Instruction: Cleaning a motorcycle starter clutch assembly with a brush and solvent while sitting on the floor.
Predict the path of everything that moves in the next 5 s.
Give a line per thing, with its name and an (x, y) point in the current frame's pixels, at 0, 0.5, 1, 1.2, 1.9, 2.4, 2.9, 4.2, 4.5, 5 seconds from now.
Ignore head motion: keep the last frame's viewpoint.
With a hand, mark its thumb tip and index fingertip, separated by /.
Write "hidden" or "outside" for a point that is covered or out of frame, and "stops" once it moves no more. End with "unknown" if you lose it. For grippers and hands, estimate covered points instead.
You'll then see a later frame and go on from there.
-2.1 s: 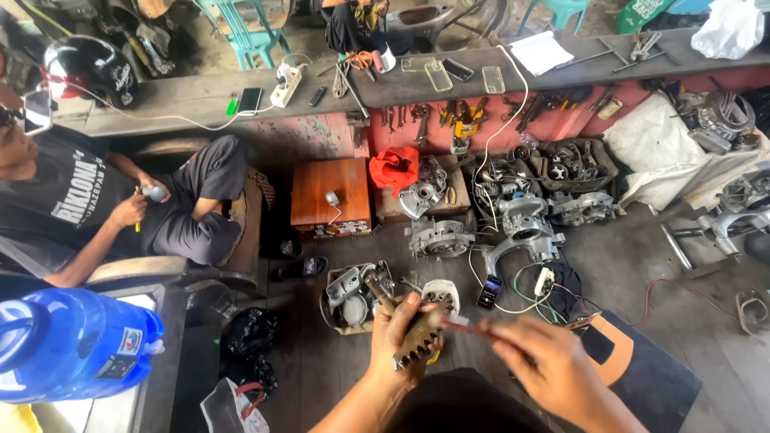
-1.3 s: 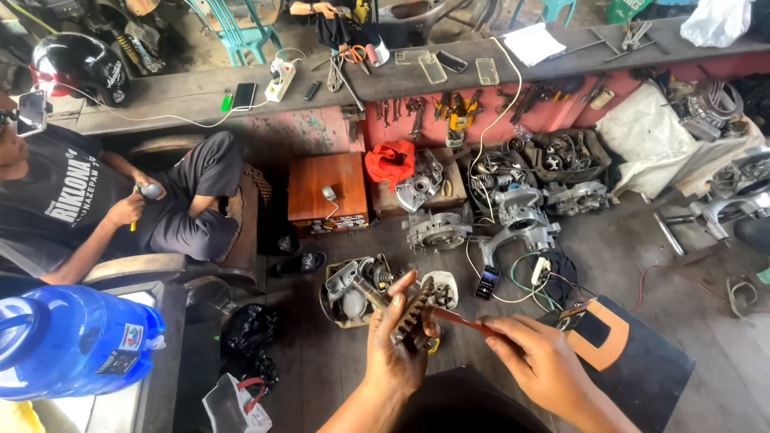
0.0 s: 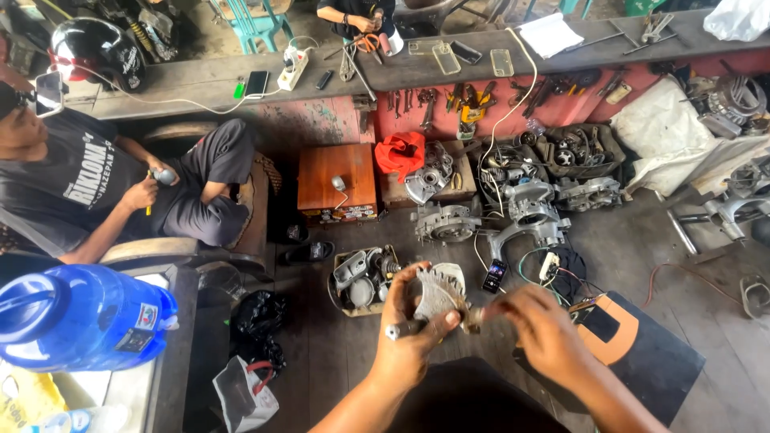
toothed metal starter gear with shaft: (436, 306) (437, 298) (445, 330) (446, 334) (417, 303) (415, 299) (427, 316) (442, 336) (441, 338) (431, 345)
red-handled brush: (487, 314) (490, 323) (479, 337) (481, 332) (455, 303) (453, 311) (476, 299) (465, 328) (464, 313) (455, 318)
left hand: (453, 320)/(427, 267) (455, 314)/(431, 259) (447, 351)/(450, 282) (449, 362)/(453, 284) (436, 326)/(398, 268) (426, 328)/(390, 264) (434, 340)/(413, 317) (426, 329)/(414, 322) (432, 329)/(416, 325) (405, 327)/(405, 327)
right hand: (509, 310)/(495, 303) (526, 312)/(510, 294) (512, 324)/(495, 314) (513, 321)/(500, 311) (491, 320)/(481, 299) (480, 331)/(474, 314) (510, 322)/(497, 305) (485, 326)/(478, 319) (478, 316)/(473, 307) (480, 318)/(472, 309)

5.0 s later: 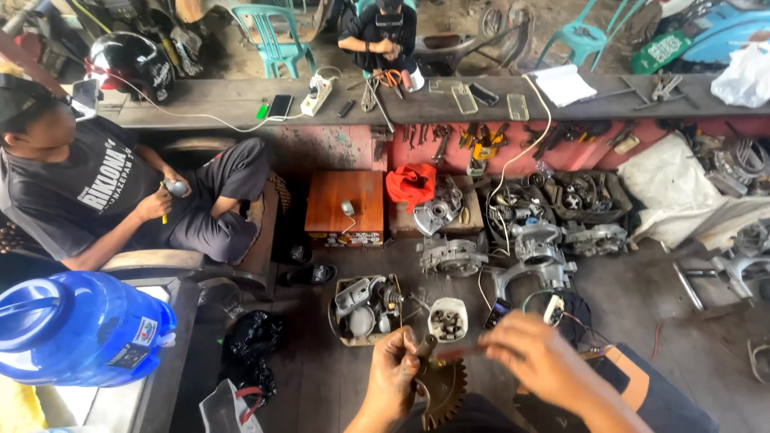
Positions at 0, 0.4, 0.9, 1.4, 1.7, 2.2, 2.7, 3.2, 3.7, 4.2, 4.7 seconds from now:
red-handled brush: (463, 352) (462, 401) (463, 381) (463, 372) (468, 354) (470, 352) (468, 368) (468, 372) (473, 367) (472, 389) (470, 380)
left hand: (413, 359)/(412, 357) (433, 373)/(424, 346) (432, 371)/(414, 365) (428, 371)/(410, 364) (428, 372)/(412, 370) (430, 370)/(413, 368) (429, 371)/(413, 366) (429, 373)/(413, 369) (428, 373)/(409, 357) (431, 381)/(410, 367) (434, 380)/(412, 369)
right hand: (488, 354)/(480, 344) (490, 395)/(483, 385) (500, 383)/(493, 374) (499, 376)/(487, 364) (498, 357)/(490, 346) (500, 354)/(493, 344) (497, 368)/(488, 359) (497, 375)/(488, 365) (500, 370)/(491, 363) (499, 392)/(495, 383) (497, 388)/(493, 376)

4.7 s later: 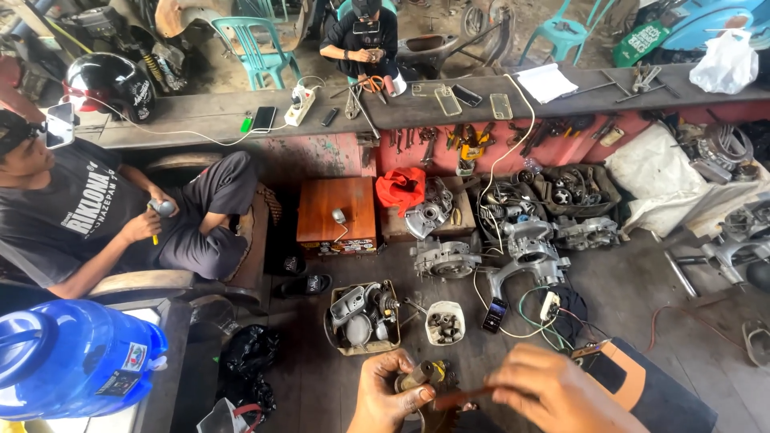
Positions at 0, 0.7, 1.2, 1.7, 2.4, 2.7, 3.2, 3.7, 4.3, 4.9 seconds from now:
toothed metal starter gear with shaft: (430, 395) (485, 351) (480, 338) (413, 303) (412, 306) (441, 327) (514, 357) (499, 387) (465, 425) outside
red-handled brush: (469, 393) (522, 341) (513, 332) (449, 306) (449, 312) (474, 311) (552, 336) (541, 366) outside (508, 403)
left hand: (432, 395)/(409, 385) (485, 359)/(461, 345) (480, 347)/(459, 337) (419, 316)/(401, 303) (418, 318)/(401, 304) (441, 332)/(422, 318) (515, 362)/(488, 349) (502, 383)/(474, 371) (470, 427)/(440, 407) outside/(435, 423)
right hand: (497, 399)/(492, 387) (552, 351)/(546, 337) (542, 340)/(536, 327) (474, 315)/(471, 305) (465, 329)/(465, 320) (502, 321)/(493, 308) (583, 340)/(573, 333) (570, 366)/(559, 355) outside/(528, 426) (545, 414)/(531, 398)

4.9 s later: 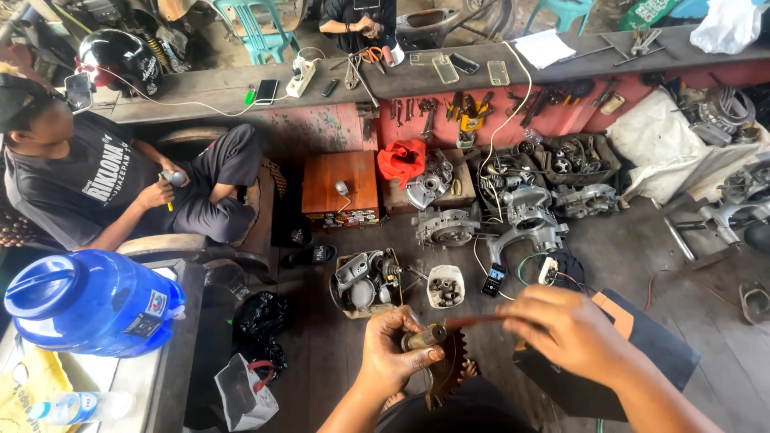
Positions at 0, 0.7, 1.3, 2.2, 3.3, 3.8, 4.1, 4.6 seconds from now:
toothed metal starter gear with shaft: (439, 354) (446, 366) (452, 366) outside (681, 426) (669, 423) (666, 424) (653, 417)
red-handled brush: (479, 320) (490, 335) (490, 374) outside outside outside outside outside
left hand: (439, 355)/(413, 339) (446, 362)/(419, 345) (453, 363)/(430, 342) outside/(589, 406) outside/(654, 398) (677, 432)/(646, 395) (671, 432)/(642, 396) (660, 421)/(634, 393)
right hand: (511, 328)/(500, 315) (524, 342)/(518, 331) (525, 378)/(519, 361) outside outside outside outside outside

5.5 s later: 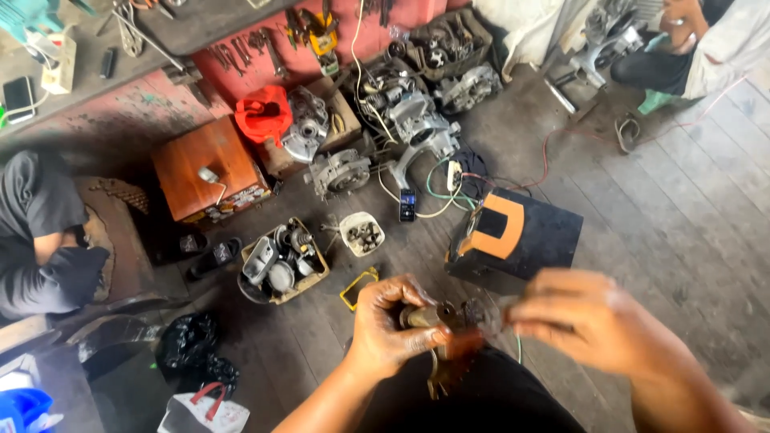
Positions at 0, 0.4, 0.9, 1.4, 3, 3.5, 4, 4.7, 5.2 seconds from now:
toothed metal starter gear with shaft: (443, 333) (413, 330) (381, 336) (338, 293) (322, 271) (353, 279) (385, 307) (356, 333) (362, 328)
red-handled brush: (479, 334) (443, 348) (408, 325) (405, 284) (339, 245) (378, 270) (401, 304) (374, 316) (374, 317)
yellow cut-open solvent bottle: (357, 290) (357, 290) (357, 290) (357, 290) (357, 290) (357, 290) (357, 290) (366, 305) (367, 307)
left hand: (446, 335)/(423, 315) (416, 333)/(390, 315) (388, 353)/(375, 331) (353, 297)/(351, 294) (313, 267)/(316, 268) (348, 272)/(348, 272) (383, 306)/(380, 304) (353, 329)/(352, 332) (360, 324)/(358, 328)
right hand: (522, 330)/(515, 319) (483, 340)/(472, 327) (428, 330)/(421, 321) (518, 301)/(516, 286) unknown

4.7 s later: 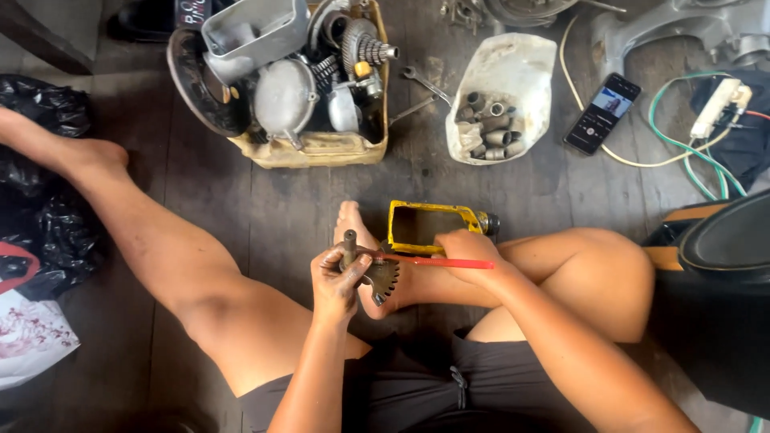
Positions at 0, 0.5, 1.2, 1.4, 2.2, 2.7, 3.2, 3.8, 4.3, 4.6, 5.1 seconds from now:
toothed metal starter gear with shaft: (371, 269) (389, 267) (389, 268) (394, 266) (394, 265) (391, 252) (394, 251) (392, 255) (400, 255) (401, 251) (387, 247)
red-handled brush: (431, 261) (435, 266) (423, 268) (425, 261) (424, 257) (421, 247) (429, 242) (434, 240) (416, 260) (414, 256) (408, 269)
yellow cut-open solvent bottle: (436, 227) (419, 230) stops
left hand: (372, 257)/(363, 262) (390, 257)/(381, 260) (360, 239)/(376, 253) (370, 239)/(383, 251) (368, 237)/(394, 257) (393, 274)/(398, 246) (397, 264)/(395, 246) (399, 272)/(395, 240) (404, 278)/(390, 231) (399, 274)/(383, 229) (396, 278)/(384, 232)
right hand: (436, 258)/(444, 252) (451, 286)/(439, 265) (445, 275)/(440, 269) (442, 262)/(438, 256) (440, 261)/(439, 256) (441, 259)/(441, 252) (444, 260)/(445, 254) (452, 261)/(454, 254) (435, 277)/(433, 277) (433, 275)/(433, 272) (428, 274)/(430, 268)

